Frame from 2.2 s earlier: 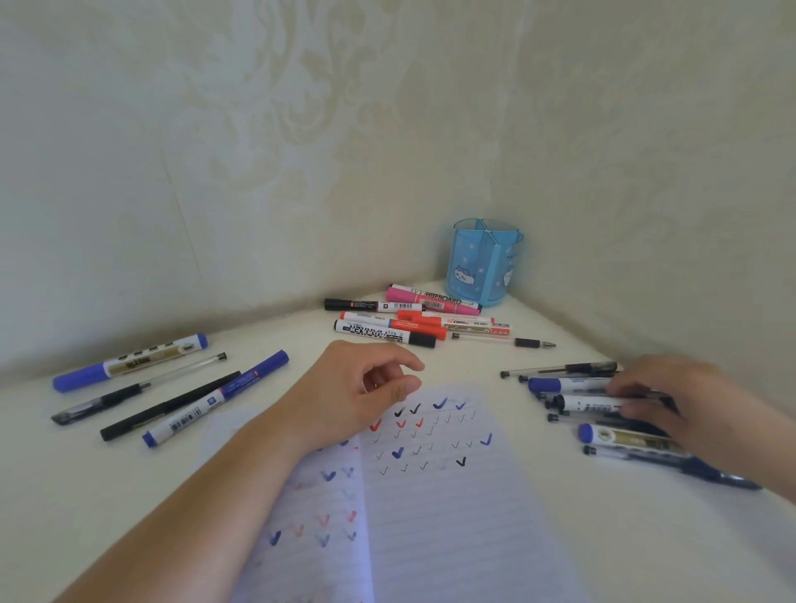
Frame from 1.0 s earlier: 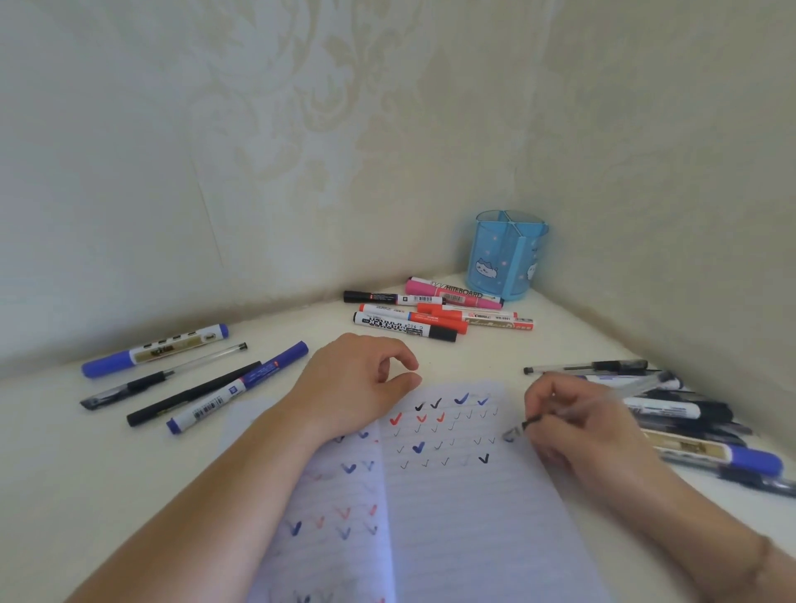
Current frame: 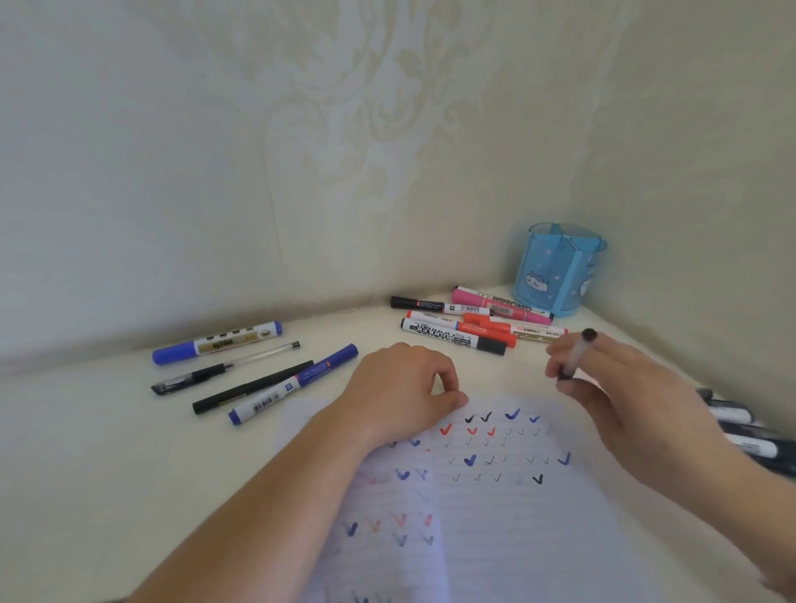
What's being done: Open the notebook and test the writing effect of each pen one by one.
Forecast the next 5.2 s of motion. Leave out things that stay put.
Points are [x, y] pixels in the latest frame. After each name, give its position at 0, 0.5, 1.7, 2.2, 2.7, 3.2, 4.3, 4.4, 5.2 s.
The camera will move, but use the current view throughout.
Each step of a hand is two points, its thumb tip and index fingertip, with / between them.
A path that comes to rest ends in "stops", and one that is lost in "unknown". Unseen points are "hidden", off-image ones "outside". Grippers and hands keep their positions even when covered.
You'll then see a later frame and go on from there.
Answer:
clear gel pen with black grip: [575, 357] [395, 341] [336, 389] stops
white marker with black cap: [453, 337] [453, 337] [456, 318] [521, 385] [648, 384] [659, 459] [619, 436] [609, 430] [578, 426]
left hand: [470, 385]/[454, 388] [450, 435]/[443, 398] [486, 341]/[470, 374] [496, 392]/[475, 394] [436, 351]/[457, 331] [461, 400]/[460, 374] [465, 402]/[480, 380] [469, 406]/[481, 384] [489, 406]/[503, 393]
right hand: [564, 384]/[555, 381] [435, 356]/[440, 350] [483, 353]/[490, 373] [494, 369]/[510, 392] [574, 377]/[598, 402] [587, 442]/[639, 475] [602, 443]/[574, 411] [597, 438]/[566, 404] [567, 431]/[544, 415]

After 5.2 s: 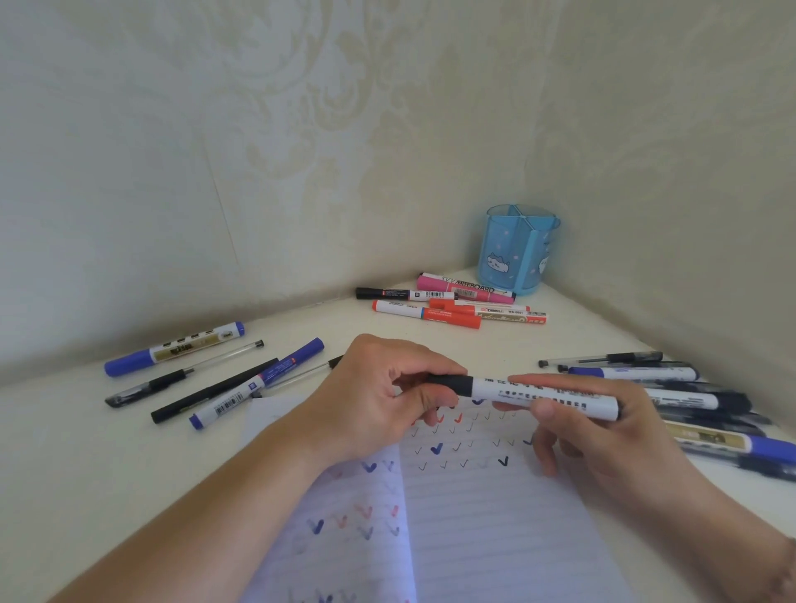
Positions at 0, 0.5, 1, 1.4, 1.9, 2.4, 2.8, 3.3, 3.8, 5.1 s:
white marker with black cap: [522, 394] [492, 390] [298, 334] [303, 343] stops
half-red, half-white marker: [427, 313] [427, 313] [427, 313] [427, 313] [422, 308] [518, 339] [497, 358] [488, 368] [482, 384] [619, 399]
left hand: [452, 386]/[465, 372] [453, 384]/[464, 367] [279, 337]/[288, 320] [418, 418]/[411, 375] [397, 328]/[379, 317] [439, 385]/[424, 353] [437, 377]/[421, 365] [445, 374]/[440, 376] [452, 394]/[455, 400] [427, 381]/[452, 343]
right hand: [524, 403]/[503, 390] [520, 441]/[503, 370] [541, 374]/[538, 366] [472, 324]/[469, 306] [464, 316]/[452, 316] [466, 370]/[465, 367] [487, 359]/[481, 360] [468, 377]/[460, 371] [458, 388]/[469, 390] [557, 393]/[609, 419]

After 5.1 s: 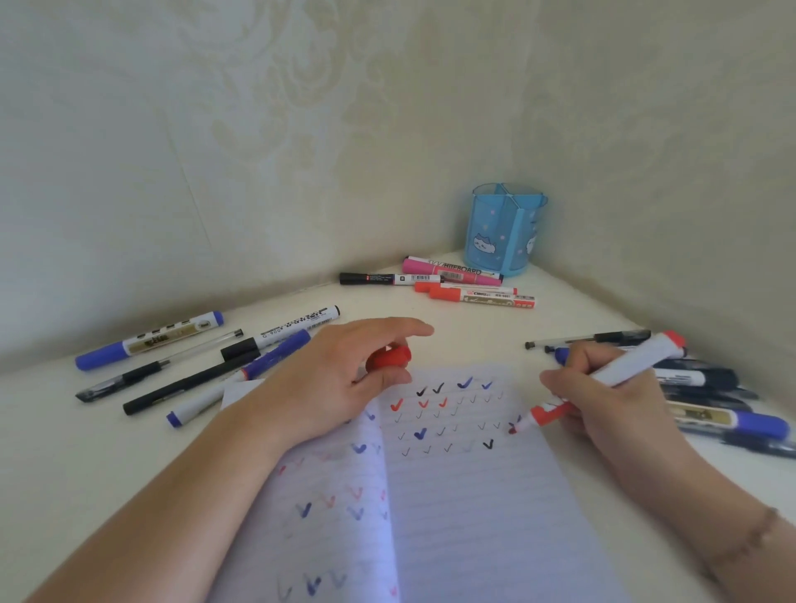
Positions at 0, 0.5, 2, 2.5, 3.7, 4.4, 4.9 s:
half-red, half-white marker: [602, 378] [596, 383] [532, 370] [498, 373] [601, 303] [559, 324] [559, 324]
red-capped marker with gold label: [481, 297] [481, 297] [481, 297] [481, 297] [481, 297] [480, 292] [440, 302]
left hand: [409, 366]/[434, 326] [417, 386]/[421, 363] [432, 388]/[431, 361] [434, 379]/[438, 353] [440, 359]/[441, 317] [427, 348]/[435, 339] [425, 330]/[419, 289]
right hand: [542, 375]/[594, 400] [537, 380]/[583, 403] [517, 380]/[524, 378] [503, 394]/[489, 368] [609, 300]/[602, 299] [521, 296]/[520, 292] [489, 307]/[494, 304]

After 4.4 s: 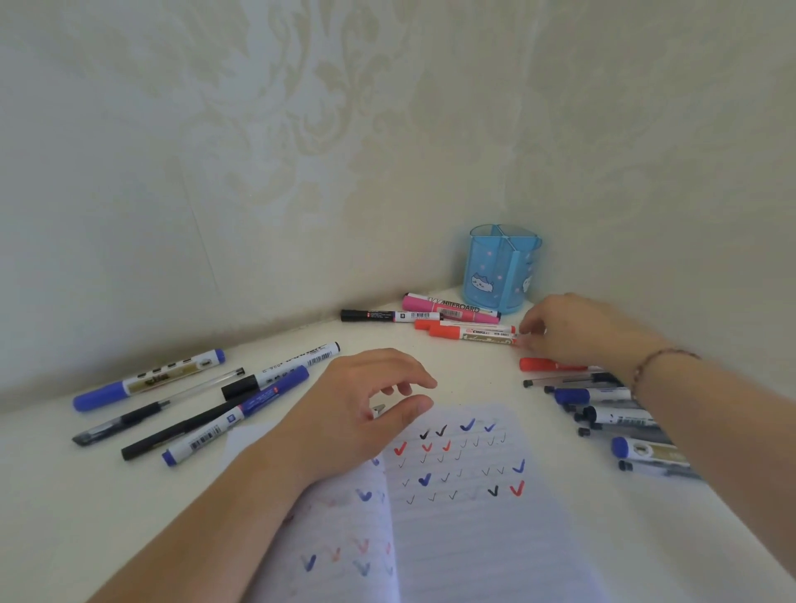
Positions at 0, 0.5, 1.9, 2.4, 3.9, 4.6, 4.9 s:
red-capped marker with gold label: [480, 334] [444, 355] [472, 467] [473, 463] [453, 431] [454, 423] [483, 407]
open lined notebook: [392, 512] [392, 512] [384, 551] [393, 542] [397, 523] stops
left hand: [430, 392]/[437, 382] [428, 375]/[422, 333] [391, 528]/[406, 453] [394, 497]/[394, 439] [412, 424]/[437, 326] [415, 411]/[437, 347] [429, 427]/[440, 329]
right hand: [518, 335]/[517, 330] [489, 351]/[494, 348] [467, 427]/[485, 440] [470, 411]/[497, 450] [478, 403]/[463, 406] [476, 412]/[452, 406] [498, 404]/[493, 394]

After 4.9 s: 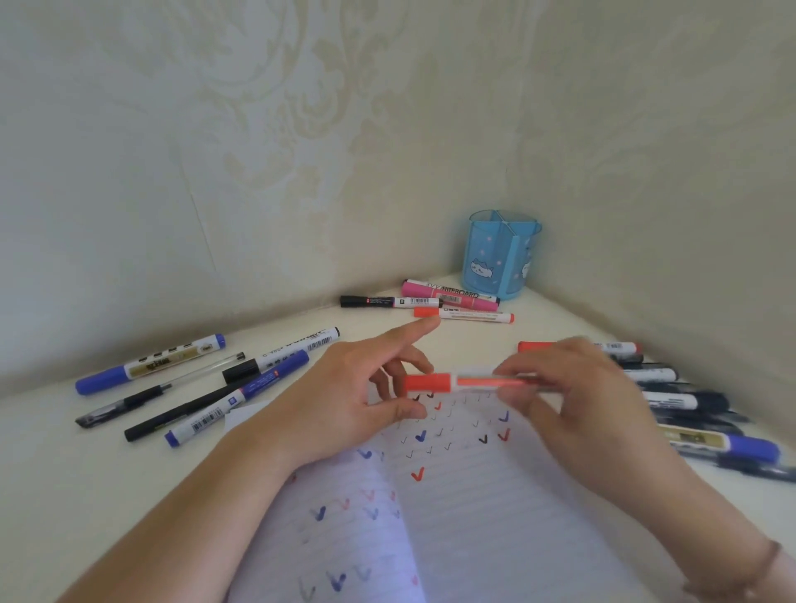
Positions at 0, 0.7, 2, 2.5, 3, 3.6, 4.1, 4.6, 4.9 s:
red-capped marker with gold label: [483, 383] [569, 320] hidden [610, 359] stops
slim white marker with red cap: [465, 315] [465, 315] [441, 336] [472, 390] [528, 387] [501, 421] [528, 377] [489, 376] [472, 374]
left hand: [429, 407]/[441, 310] [415, 399]/[435, 340] [414, 354]/[411, 317] [430, 385]/[431, 394] [432, 413]/[416, 384] [390, 364]/[414, 351] [413, 389]/[421, 351] [412, 385]/[427, 362] [415, 382]/[428, 367]
right hand: [498, 384]/[493, 375] [582, 318]/[578, 317] [482, 338]/[488, 339] [432, 380]/[467, 394] [501, 379]/[490, 376] [448, 419]/[482, 450] [457, 378]/[493, 386] [480, 373]/[471, 368] [479, 366]/[457, 358]

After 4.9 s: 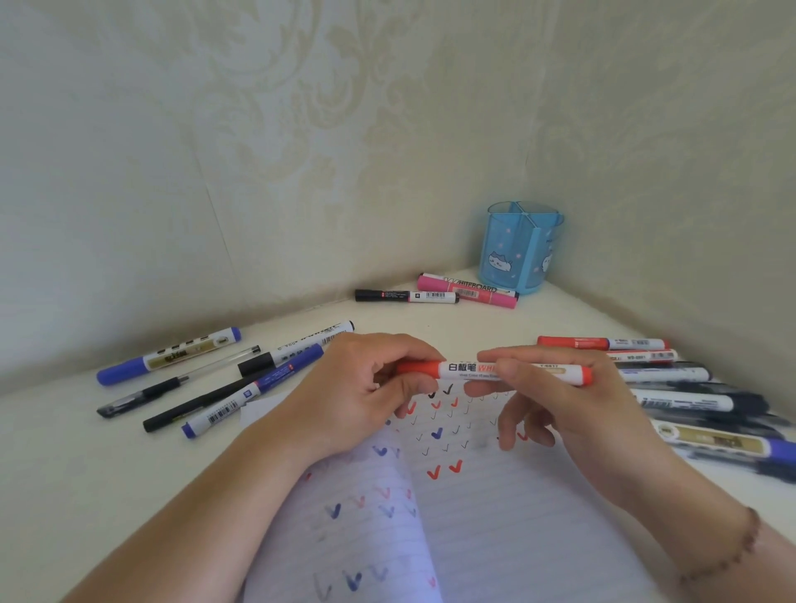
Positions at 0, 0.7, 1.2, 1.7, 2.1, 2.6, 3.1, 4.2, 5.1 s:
slim white marker with red cap: [494, 372] [503, 376] [633, 352] [626, 359] stops
pink marker: [468, 292] [468, 292] [468, 292] [468, 292] [460, 288] [456, 294] [455, 363] [496, 415] [545, 411]
left hand: [431, 378]/[445, 363] [447, 388]/[449, 372] [442, 372]/[448, 348] [421, 354]/[421, 361] [414, 349]/[412, 360] [429, 343]/[418, 291] [445, 371]/[436, 369] [478, 452]/[476, 399] [430, 398]/[445, 347]
right hand: [499, 363]/[475, 355] [509, 373]/[504, 357] [675, 355]/[664, 354] [572, 314]/[571, 305] [489, 297]/[497, 291] [510, 302]/[512, 304] [468, 367]/[482, 365] [458, 410]/[509, 414] [481, 422]/[521, 433]

